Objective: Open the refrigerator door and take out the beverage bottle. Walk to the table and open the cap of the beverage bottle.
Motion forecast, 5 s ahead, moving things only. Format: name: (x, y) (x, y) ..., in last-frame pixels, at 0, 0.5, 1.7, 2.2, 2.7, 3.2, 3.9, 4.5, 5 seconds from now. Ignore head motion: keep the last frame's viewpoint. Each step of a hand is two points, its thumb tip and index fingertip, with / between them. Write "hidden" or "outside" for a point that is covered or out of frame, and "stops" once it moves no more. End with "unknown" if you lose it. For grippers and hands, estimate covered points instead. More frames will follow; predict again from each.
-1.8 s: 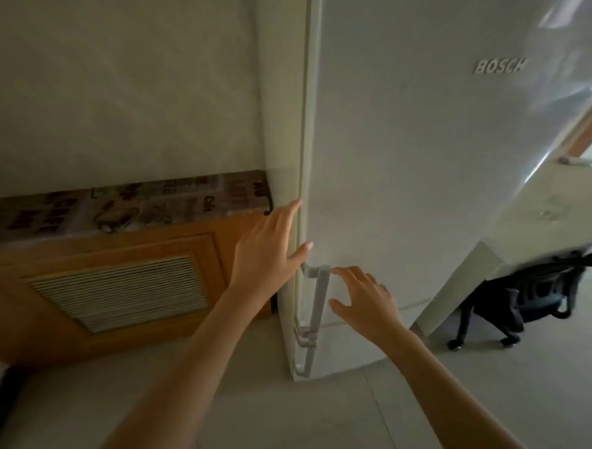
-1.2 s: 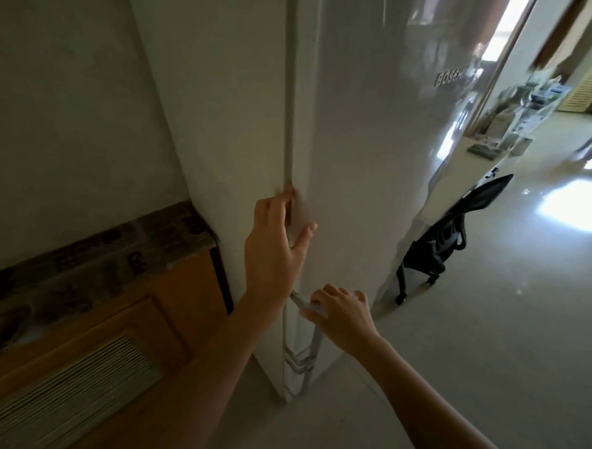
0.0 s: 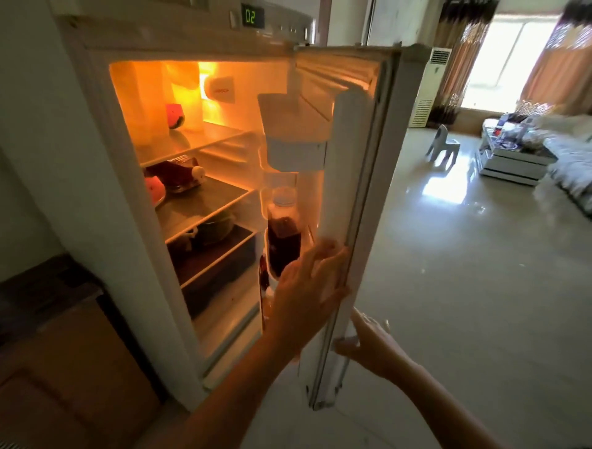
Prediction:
white refrigerator door: (333, 213) (382, 202) (377, 213) (363, 222) (363, 222) (363, 222) hidden hidden hidden
clear bottle of dark red drink: (284, 233) (284, 233) (361, 246) (483, 310) outside outside (508, 208) (427, 169) (378, 158)
white bottle cap: (284, 196) (284, 196) (366, 198) (510, 249) outside outside (512, 184) (427, 156) (377, 146)
left hand: (351, 288)/(341, 250) (360, 240)/(328, 188) (383, 265)/(355, 193) (492, 333)/(493, 237) outside outside (525, 218)/(503, 188) (442, 173)/(433, 153) (392, 157)/(379, 144)
right hand: (327, 344)/(337, 293) (387, 298)/(410, 272) (389, 310)/(412, 274) (485, 365)/(512, 322) outside outside (557, 222)/(556, 205) (455, 171)/(448, 163) (403, 148)/(396, 146)

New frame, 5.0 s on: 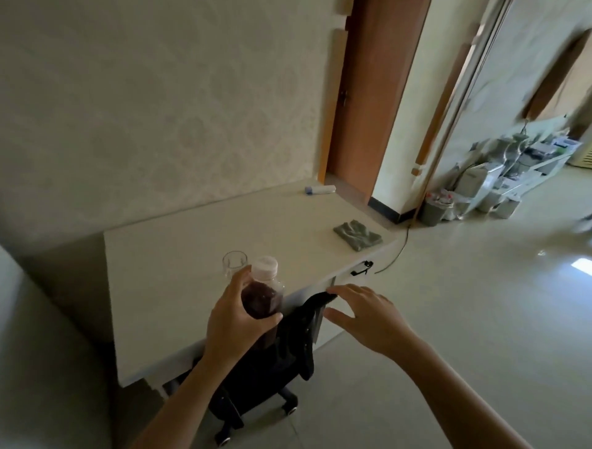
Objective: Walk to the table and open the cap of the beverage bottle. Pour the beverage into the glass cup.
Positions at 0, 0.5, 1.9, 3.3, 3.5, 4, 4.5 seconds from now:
clear bottle of dark red drink: (263, 296) (248, 250) (205, 235) (216, 242) (214, 249) (214, 266) (215, 265)
white bottle cap: (265, 268) (247, 221) (200, 198) (218, 195) (238, 212) (265, 257) (265, 258)
left hand: (283, 317)/(256, 269) (267, 256)/(237, 228) (218, 242)/(204, 211) (230, 248)/(213, 221) (228, 254)/(210, 231) (227, 270)/(206, 253) (228, 270)/(206, 250)
right hand: (323, 305)/(324, 282) (270, 223)/(262, 207) (198, 210)/(184, 208) (215, 207)/(206, 204) (235, 223)/(235, 214) (262, 265)/(260, 259) (265, 267)/(260, 257)

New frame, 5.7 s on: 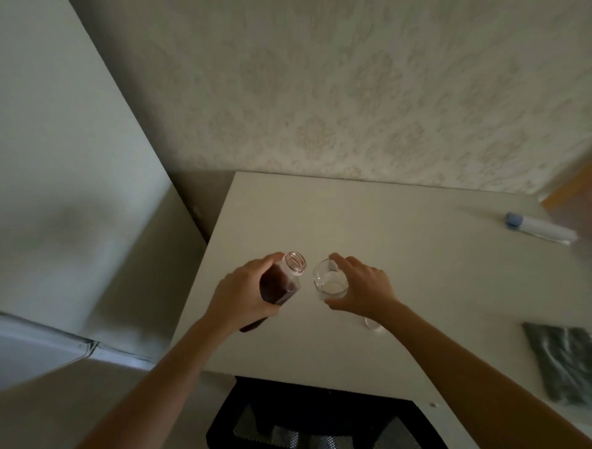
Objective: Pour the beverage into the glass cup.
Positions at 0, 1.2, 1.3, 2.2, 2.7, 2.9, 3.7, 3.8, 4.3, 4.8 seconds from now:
clear bottle of dark red drink: (275, 289) (273, 245) (273, 245) (276, 244) (277, 248) (278, 250) (281, 278) (283, 282) (285, 289) (297, 297)
small glass cup: (331, 280) (334, 249) (335, 248) (337, 253) (335, 255) (335, 254) (336, 279) (336, 286) (340, 300) (342, 301)
left hand: (282, 309)/(282, 254) (276, 260)/(313, 217) (276, 258)/(312, 216) (279, 256)/(317, 218) (285, 263)/(318, 216) (287, 267)/(315, 217) (298, 295)/(278, 248) (299, 300)/(279, 254) (299, 308)/(284, 262) (309, 316)/(296, 271)
right hand: (324, 300)/(330, 253) (323, 268)/(334, 214) (323, 267)/(334, 214) (328, 266)/(339, 224) (325, 269)/(336, 223) (324, 268)/(337, 223) (322, 293)/(340, 257) (322, 300)/(339, 265) (328, 316)/(346, 281) (341, 332)/(357, 272)

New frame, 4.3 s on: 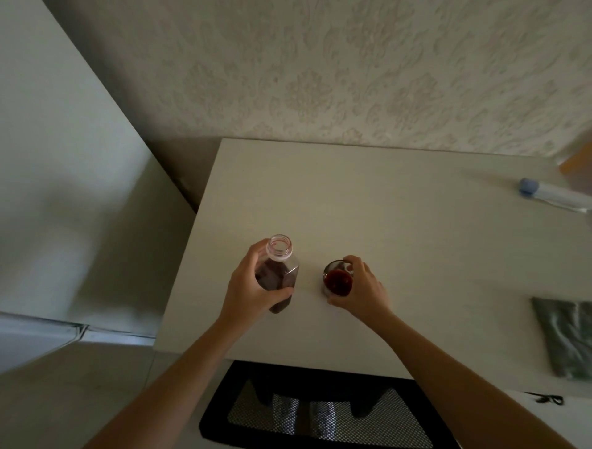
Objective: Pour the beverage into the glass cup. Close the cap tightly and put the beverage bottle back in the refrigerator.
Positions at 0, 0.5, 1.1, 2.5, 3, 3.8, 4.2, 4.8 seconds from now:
clear bottle of dark red drink: (277, 274) (290, 281) (298, 285) (292, 270) (293, 264) (302, 266) (301, 250) (297, 244)
white bottle cap: hidden hidden (375, 296) (308, 233) (287, 215) hidden hidden hidden
left hand: (293, 293)/(274, 244) (304, 302)/(289, 253) (311, 306)/(297, 256) (319, 292)/(298, 207) (316, 286)/(299, 198) (337, 272)/(314, 201) (344, 249)/(309, 195) (334, 251)/(301, 179)
right hand: (325, 298)/(345, 259) (340, 313)/(357, 250) (374, 298)/(371, 284) (314, 224)/(297, 189) (310, 200)/(278, 174) (308, 191)/(307, 169) (295, 139)/(333, 172) (286, 140)/(284, 141)

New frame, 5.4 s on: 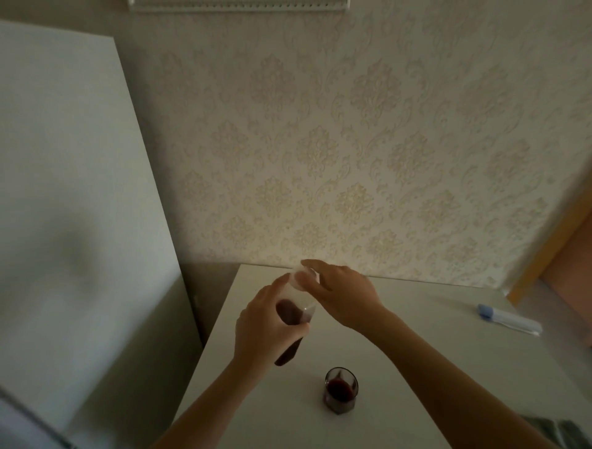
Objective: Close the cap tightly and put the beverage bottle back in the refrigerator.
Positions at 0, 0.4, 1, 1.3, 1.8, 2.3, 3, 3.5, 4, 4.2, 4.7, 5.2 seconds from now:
clear bottle of dark red drink: (294, 318) (236, 330) outside outside hidden hidden hidden hidden outside outside outside outside
white bottle cap: (302, 278) (240, 284) (97, 399) outside hidden hidden hidden hidden outside outside outside outside
left hand: (315, 321)/(293, 281) (257, 343)/(235, 292) outside/(90, 409) outside unknown
right hand: (296, 273)/(300, 260) (312, 314)/(310, 280) (252, 406)/(240, 351) outside unknown

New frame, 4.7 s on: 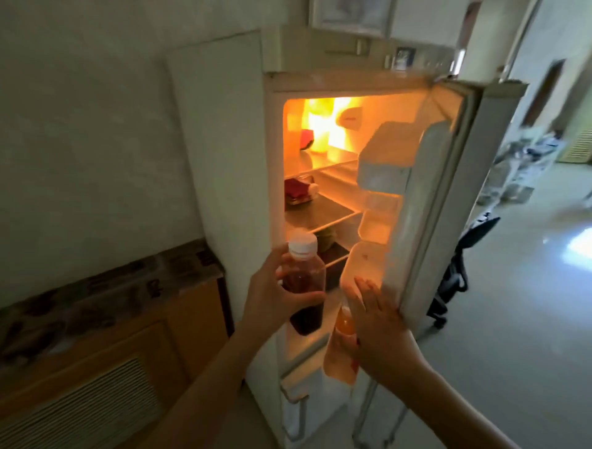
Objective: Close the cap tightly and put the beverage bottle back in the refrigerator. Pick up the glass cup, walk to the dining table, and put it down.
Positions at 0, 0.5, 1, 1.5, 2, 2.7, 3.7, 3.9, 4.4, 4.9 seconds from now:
white refrigerator door: (426, 231) (446, 245) (462, 245) (448, 249) (424, 251) (367, 218) (347, 197) (340, 199) stops
clear bottle of dark red drink: (303, 285) (381, 243) (398, 265) (417, 264) (444, 263) hidden hidden hidden hidden hidden
white bottle cap: (302, 243) (388, 205) (407, 229) (423, 234) (446, 242) hidden hidden hidden hidden hidden
left hand: (324, 299)/(299, 247) (401, 253)/(382, 210) (411, 274)/(406, 227) (500, 274)/(478, 226) (506, 316)/(479, 258) (332, 269)/(314, 240) (290, 244)/(276, 226) (328, 261)/(319, 247) (552, 360)/(540, 341) outside
right hand: (334, 333)/(342, 289) (359, 327)/(371, 284) (380, 323)/(390, 281) (428, 366)/(418, 330) (488, 392)/(476, 368) (339, 349)/(335, 344) (307, 324)/(302, 305) (354, 325)/(352, 301) outside outside

